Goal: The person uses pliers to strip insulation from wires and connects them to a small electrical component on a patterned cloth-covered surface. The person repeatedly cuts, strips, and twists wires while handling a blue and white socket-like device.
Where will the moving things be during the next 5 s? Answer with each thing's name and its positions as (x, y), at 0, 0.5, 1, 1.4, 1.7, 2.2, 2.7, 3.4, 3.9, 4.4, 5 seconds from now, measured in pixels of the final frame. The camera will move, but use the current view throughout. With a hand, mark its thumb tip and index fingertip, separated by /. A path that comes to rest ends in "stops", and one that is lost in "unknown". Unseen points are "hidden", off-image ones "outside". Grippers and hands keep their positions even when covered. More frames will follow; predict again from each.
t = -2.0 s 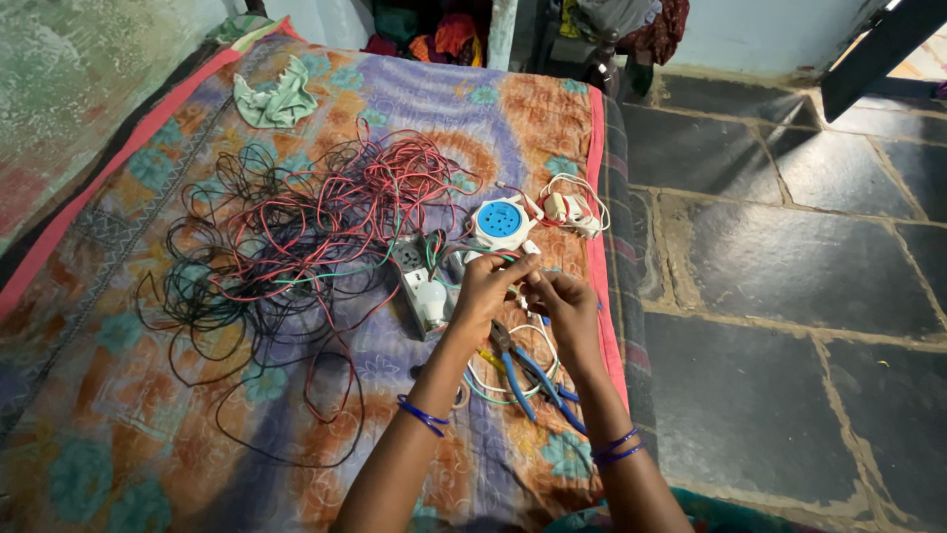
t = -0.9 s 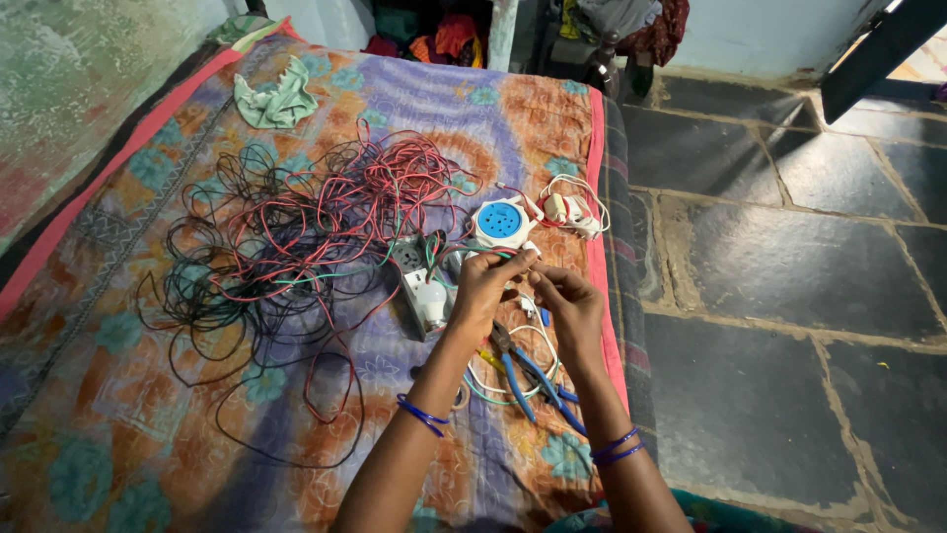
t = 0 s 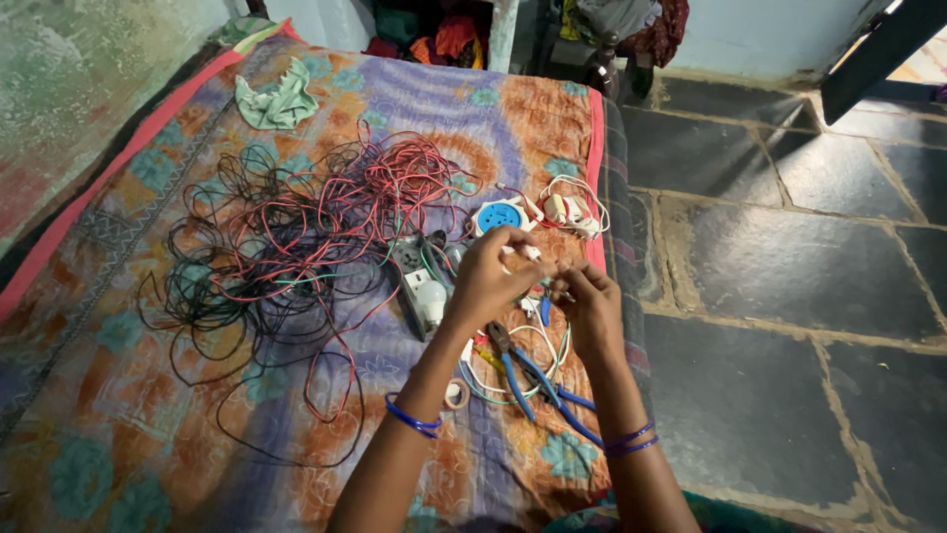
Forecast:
left hand: (550, 271)/(532, 248) (545, 266)/(544, 276) (548, 269)/(548, 274) (547, 266)/(543, 267) (542, 261)/(539, 266) (537, 259)/(535, 259) (548, 260)/(541, 257) (547, 257)/(543, 257) (550, 258)/(541, 260) (543, 260)/(537, 256) (552, 287)/(545, 277)
right hand: (569, 267)/(565, 273) (564, 268)/(558, 265) (566, 265)/(558, 265) (566, 266)/(557, 265) (564, 268)/(558, 260) (567, 267)/(564, 249) (565, 268)/(562, 267) (575, 265)/(567, 259) (562, 267)/(568, 267) (552, 275)/(557, 269) (567, 282)/(564, 283)

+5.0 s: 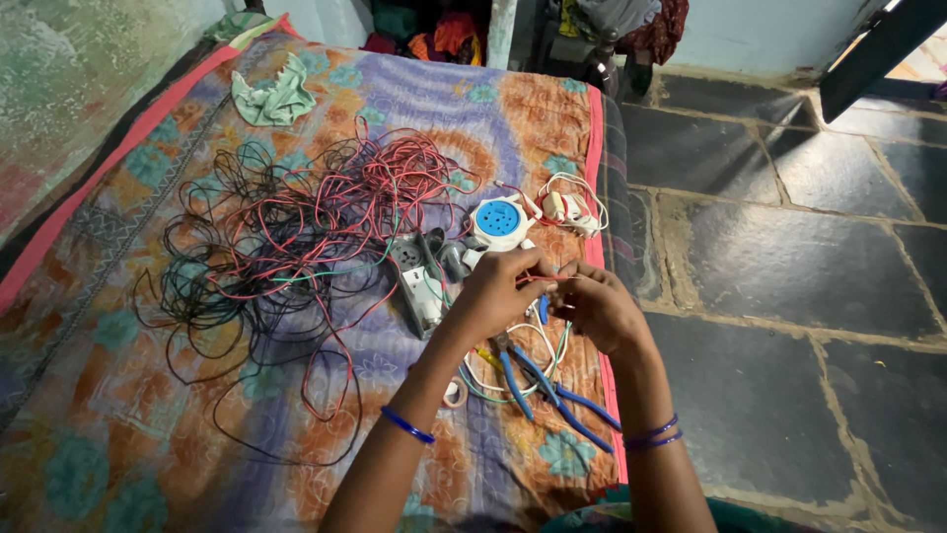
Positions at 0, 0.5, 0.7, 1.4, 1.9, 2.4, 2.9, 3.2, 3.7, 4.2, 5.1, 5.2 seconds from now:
cable with red and green wire ends: (559, 278) (565, 285) (561, 275) (551, 262) (554, 266) (556, 273) (552, 267) (541, 269) (551, 275) (554, 270) (671, 253) (749, 255)
left hand: (553, 284)/(546, 274) (558, 286)/(555, 279) (551, 273)/(548, 269) (544, 260)/(538, 255) (547, 266)/(546, 260) (548, 271)/(548, 263) (545, 269)/(544, 260) (539, 266)/(537, 258) (539, 275)/(537, 266) (541, 270)/(539, 265) (430, 194)/(426, 192) (430, 200)/(428, 199)
right hand: (568, 279)/(565, 280) (572, 288)/(572, 286) (570, 280)/(567, 275) (558, 271)/(553, 258) (560, 267)/(558, 273) (566, 273)/(564, 284) (564, 266)/(556, 274) (545, 276)/(545, 268) (558, 276)/(553, 288) (568, 264)/(563, 288) (680, 248)/(672, 241) (774, 253)/(761, 251)

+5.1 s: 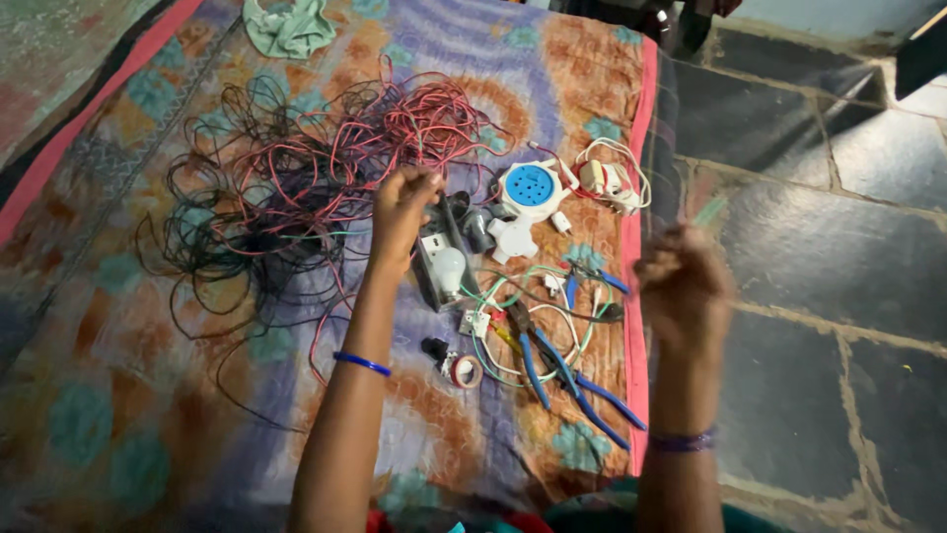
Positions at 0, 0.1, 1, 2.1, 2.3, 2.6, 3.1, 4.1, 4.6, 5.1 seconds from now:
cable with red and green wire ends: (685, 244) (766, 247) (580, 300) (547, 276) (536, 274) (529, 279) (540, 291) (549, 297) stops
round grey bulb holder: (478, 230) (478, 230) (458, 261) (486, 222) (498, 226) (505, 231) (514, 244) (526, 252) (516, 252) (506, 247)
left hand: (439, 182)/(436, 180) (439, 188)/(437, 186) (466, 267)/(468, 252) (497, 254)/(470, 187) (500, 261)/(486, 191) (494, 263)/(502, 203) (476, 245)/(494, 214) (484, 234)/(511, 221) (479, 231)/(504, 218) (477, 230)/(503, 214)
right hand: (694, 239)/(686, 232) (792, 246)/(778, 243) (589, 301)/(581, 303) (551, 277)/(547, 287) (543, 274)/(542, 290) (533, 281)/(536, 292) (543, 295)/(550, 305) (548, 304)/(553, 311) (548, 302)/(552, 310) (549, 301)/(561, 312)

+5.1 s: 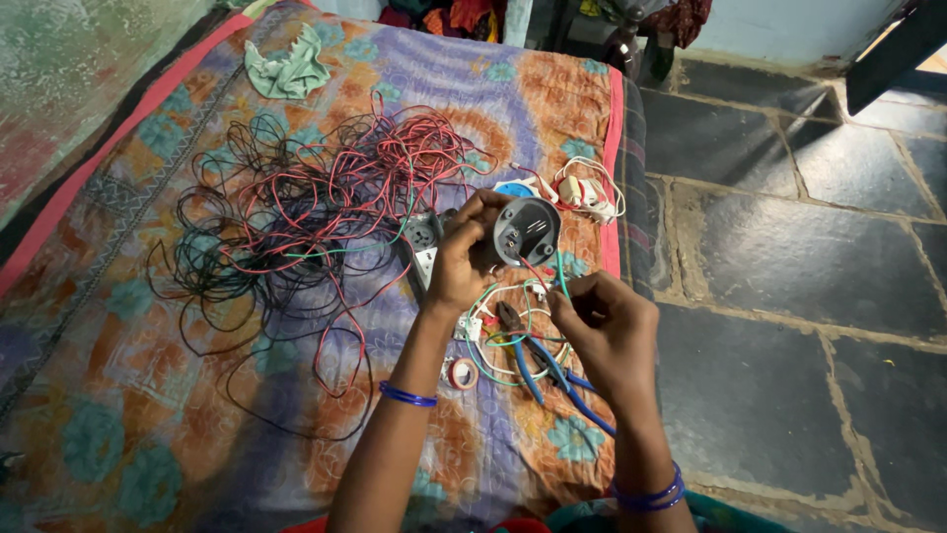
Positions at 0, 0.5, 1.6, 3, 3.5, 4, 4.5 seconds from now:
cable with red and green wire ends: (556, 289) (560, 291) (555, 279) (564, 276) (573, 272) stops
round grey bulb holder: (525, 232) (531, 236) (541, 237) (555, 246) (563, 246) (569, 253) (575, 253)
left hand: (483, 222)/(510, 206) (485, 221)/(514, 208) (500, 223)/(523, 205) (516, 228)/(538, 216) (520, 229)/(542, 218) (531, 241)/(551, 227) (539, 242)/(558, 227)
right hand: (555, 295)/(567, 306) (558, 294)/(569, 300) (548, 283)/(562, 282) (561, 276)/(580, 284) (569, 270)/(587, 281) (561, 276)/(578, 272) (564, 271)/(580, 268)

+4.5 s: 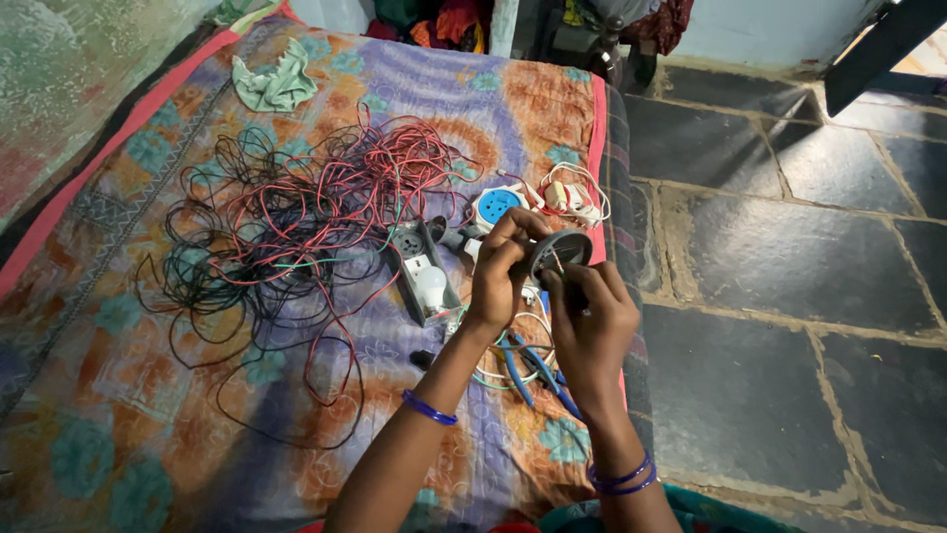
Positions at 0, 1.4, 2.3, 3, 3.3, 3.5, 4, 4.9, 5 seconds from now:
left hand: (524, 247)/(541, 232) (557, 248)/(562, 232) (538, 243)/(540, 231) (544, 250)/(550, 234) (551, 252)/(552, 234) (552, 247)/(548, 234) (538, 248)/(537, 232) (538, 261)/(533, 237) (537, 264)/(531, 237)
right hand: (548, 275)/(563, 271) (567, 271)/(571, 260) (572, 275)/(576, 249) (574, 277)/(579, 255) (578, 273)/(581, 253) (576, 272)/(578, 253) (566, 271)/(572, 259) (557, 270)/(559, 254) (556, 267)/(562, 257)

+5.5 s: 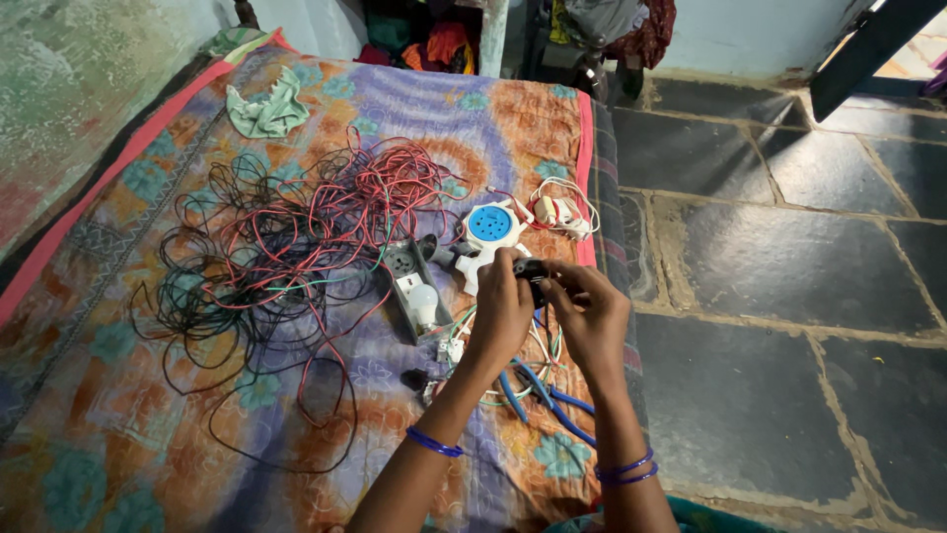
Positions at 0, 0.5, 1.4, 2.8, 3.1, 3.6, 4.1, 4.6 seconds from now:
round grey bulb holder: (531, 280) (533, 284) (541, 285) (526, 315) (526, 314) (522, 314) (518, 313) (515, 310)
left hand: (523, 278)/(519, 257) (524, 282)/(521, 259) (541, 284)/(537, 264) (544, 292)/(544, 286) (543, 291)/(538, 285) (539, 292)/(533, 286) (537, 295)/(526, 287) (535, 294)/(524, 288)

